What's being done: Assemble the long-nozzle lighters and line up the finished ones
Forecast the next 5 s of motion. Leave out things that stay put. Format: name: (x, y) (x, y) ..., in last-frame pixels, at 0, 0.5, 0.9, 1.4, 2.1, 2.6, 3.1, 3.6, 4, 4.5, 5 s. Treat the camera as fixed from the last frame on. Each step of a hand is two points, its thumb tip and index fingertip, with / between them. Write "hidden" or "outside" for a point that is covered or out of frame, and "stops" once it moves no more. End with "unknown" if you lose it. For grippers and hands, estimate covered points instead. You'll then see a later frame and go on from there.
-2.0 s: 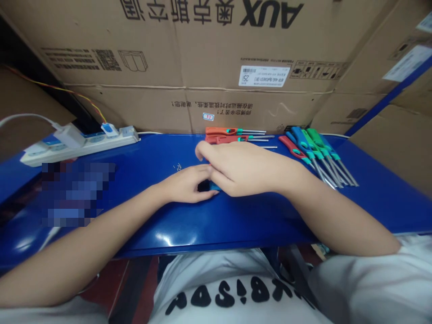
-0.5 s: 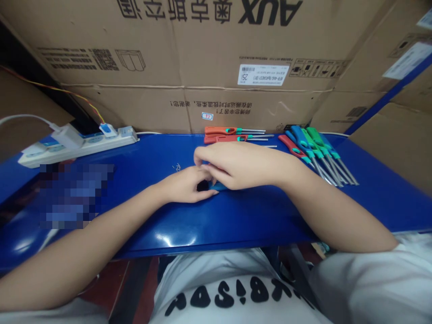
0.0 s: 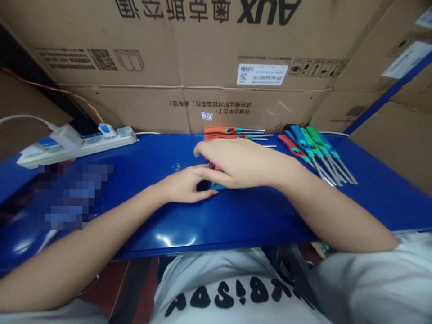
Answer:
blue long-nozzle lighter: (219, 187) (217, 187) (216, 188) (219, 186) (242, 183) (242, 183) (286, 143) (291, 146) (290, 157) stops
orange long-nozzle lighter: hidden hidden hidden hidden (237, 165) (237, 165) (237, 165) (237, 165) (238, 166) (236, 179) (234, 181)
small purple-handled screwdriver: hidden hidden hidden hidden (233, 155) (253, 170) (298, 138) (278, 137) (257, 136) (234, 156) (223, 154)
left hand: (215, 192)/(217, 184) (215, 193)/(217, 185) (215, 192)/(218, 184) (216, 192)/(218, 184) (211, 187)/(214, 188) (211, 181)/(207, 185) (174, 157)/(170, 162) (180, 155)/(171, 160) (216, 175)/(217, 167) (217, 186)/(223, 178) (218, 189)/(220, 182)
right hand: (206, 167)/(203, 164) (208, 168)/(197, 163) (209, 171)/(198, 167) (209, 170)/(198, 165) (233, 163)/(245, 167) (249, 181)/(250, 180) (288, 148)/(294, 149) (296, 143)/(307, 142) (247, 130)/(242, 138) (224, 153)/(227, 159) (210, 148)/(219, 154)

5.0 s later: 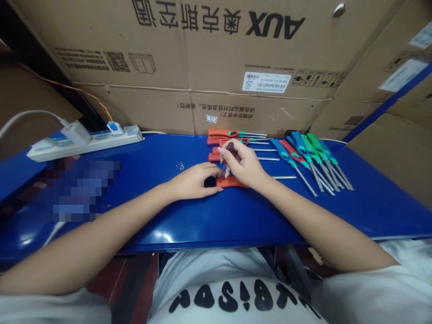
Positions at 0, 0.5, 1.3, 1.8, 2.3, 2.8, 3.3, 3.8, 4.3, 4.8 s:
orange long-nozzle lighter: (236, 182) (232, 183) (232, 187) (229, 187) (228, 188) (225, 188) (223, 190) (220, 191) (222, 191) (221, 187)
small purple-handled screwdriver: (228, 155) (219, 155) (223, 171) (224, 165) hidden hidden hidden (219, 167) hidden hidden
left hand: (221, 189)/(223, 182) (225, 191)/(222, 180) (224, 192)/(227, 186) (225, 180)/(226, 180) (226, 179)/(224, 182) (226, 179)/(220, 182) (227, 181)/(218, 182) (224, 181)/(213, 180) (225, 182)/(216, 182) (224, 180)/(221, 177)
right hand: (216, 149)/(224, 155) (204, 155)/(212, 151) (216, 159)/(208, 155) (209, 166)/(211, 160) (215, 164)/(216, 163) (216, 165)/(216, 164) (214, 167)/(215, 165) (214, 169)/(215, 169) (217, 168)/(215, 164) (219, 165)/(216, 164)

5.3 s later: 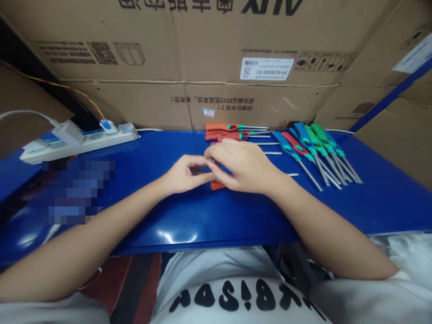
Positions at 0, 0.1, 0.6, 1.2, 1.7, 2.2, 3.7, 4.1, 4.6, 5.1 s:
orange long-nozzle lighter: (219, 185) (220, 185) (218, 186) (218, 189) (219, 186) (227, 183) (225, 184) stops
small purple-handled screwdriver: hidden hidden hidden hidden (215, 166) (223, 154) (218, 161) (219, 161) (219, 168) (218, 169)
left hand: (221, 177)/(216, 176) (220, 177)/(217, 178) (218, 178)/(214, 177) (216, 178)/(211, 179) (218, 195)/(222, 187) (219, 194)/(222, 187) (218, 192)/(224, 183) stops
right hand: (212, 164)/(209, 163) (213, 163)/(210, 160) (210, 166)/(201, 155) (208, 168)/(198, 159) (210, 167)/(203, 161) (219, 155)/(212, 143) (209, 163)/(209, 155) (206, 162)/(209, 155) (212, 158)/(210, 154) (218, 159)/(204, 152)

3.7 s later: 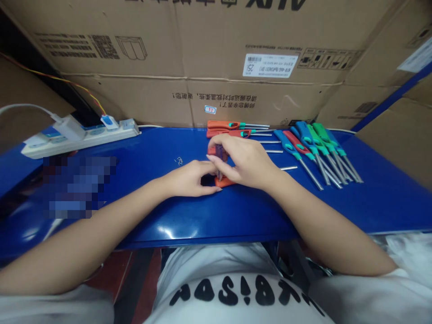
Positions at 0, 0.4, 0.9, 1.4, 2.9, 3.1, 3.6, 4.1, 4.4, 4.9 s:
orange long-nozzle lighter: (226, 181) (226, 181) (227, 181) (225, 181) (225, 182) (227, 181) (227, 181) (231, 180) (248, 178) (244, 179)
small purple-handled screwdriver: (220, 157) (221, 158) (220, 164) (220, 166) (222, 162) (222, 160) (221, 160) (226, 155) (258, 133) (249, 163)
left hand: (219, 189)/(225, 181) (220, 189)/(227, 180) (220, 189)/(225, 181) (220, 189)/(224, 181) (221, 190)/(224, 182) (220, 190)/(225, 180) (220, 189)/(225, 180) (221, 189)/(222, 183) (222, 187)/(221, 184) (221, 182)/(217, 185)
right hand: (211, 159)/(210, 151) (208, 159)/(211, 151) (214, 155)/(212, 150) (220, 156)/(206, 149) (217, 159)/(206, 147) (210, 159)/(211, 153) (211, 161)/(209, 153) (222, 157)/(214, 150) (254, 135)/(253, 139) (252, 176)/(244, 171)

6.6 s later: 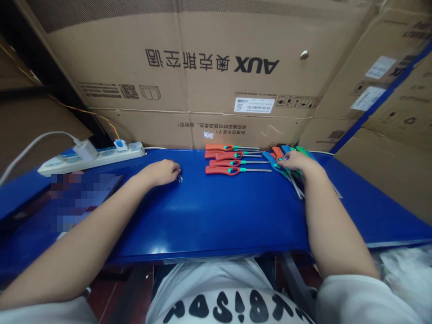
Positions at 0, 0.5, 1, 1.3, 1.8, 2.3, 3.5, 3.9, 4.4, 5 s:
orange long-nozzle lighter: (281, 156) (276, 157) (283, 156) (283, 155) (289, 161) stops
red long-nozzle lighter: (234, 170) (234, 170) (234, 170) (234, 170) (234, 171) (231, 178) (235, 184) (235, 183) (233, 183) (223, 188)
red long-nozzle lighter: (236, 163) (236, 163) (236, 163) (236, 163) (235, 164) (229, 169) (230, 175) stops
small purple-handled screwdriver: hidden (284, 160) hidden hidden hidden hidden hidden hidden (233, 155) (222, 165)
left hand: (180, 171)/(176, 177) (180, 171)/(176, 177) (181, 171)/(176, 177) (181, 169)/(176, 174) (207, 183)/(210, 170) (210, 185)/(214, 168) (212, 189)/(221, 180) (212, 187)/(219, 180) (215, 190)/(213, 181) (217, 195)/(215, 187)
right hand: (277, 164)/(281, 164) (275, 170)/(282, 168) (276, 163)/(287, 163) (281, 164)/(288, 160) (246, 165)/(239, 158) (237, 171)/(229, 166) (227, 167)/(225, 165) (232, 163)/(230, 161) (221, 156)/(223, 159) (213, 167)/(213, 162)

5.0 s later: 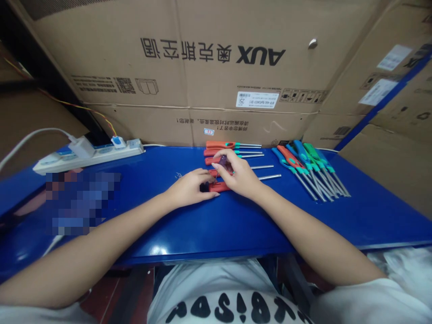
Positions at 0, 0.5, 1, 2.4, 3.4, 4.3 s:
red long-nozzle lighter: (224, 186) (219, 188) (216, 193) stops
small purple-handled screwdriver: (223, 164) (209, 165) hidden hidden hidden hidden
left hand: (218, 194)/(216, 186) (216, 194)/(218, 189) (219, 198)/(221, 192) (220, 185)/(214, 186) stops
right hand: (214, 165)/(214, 161) (203, 163)/(209, 163) (210, 173)/(199, 167) (205, 169)/(209, 171) (207, 172)/(207, 168) (209, 172)/(205, 165)

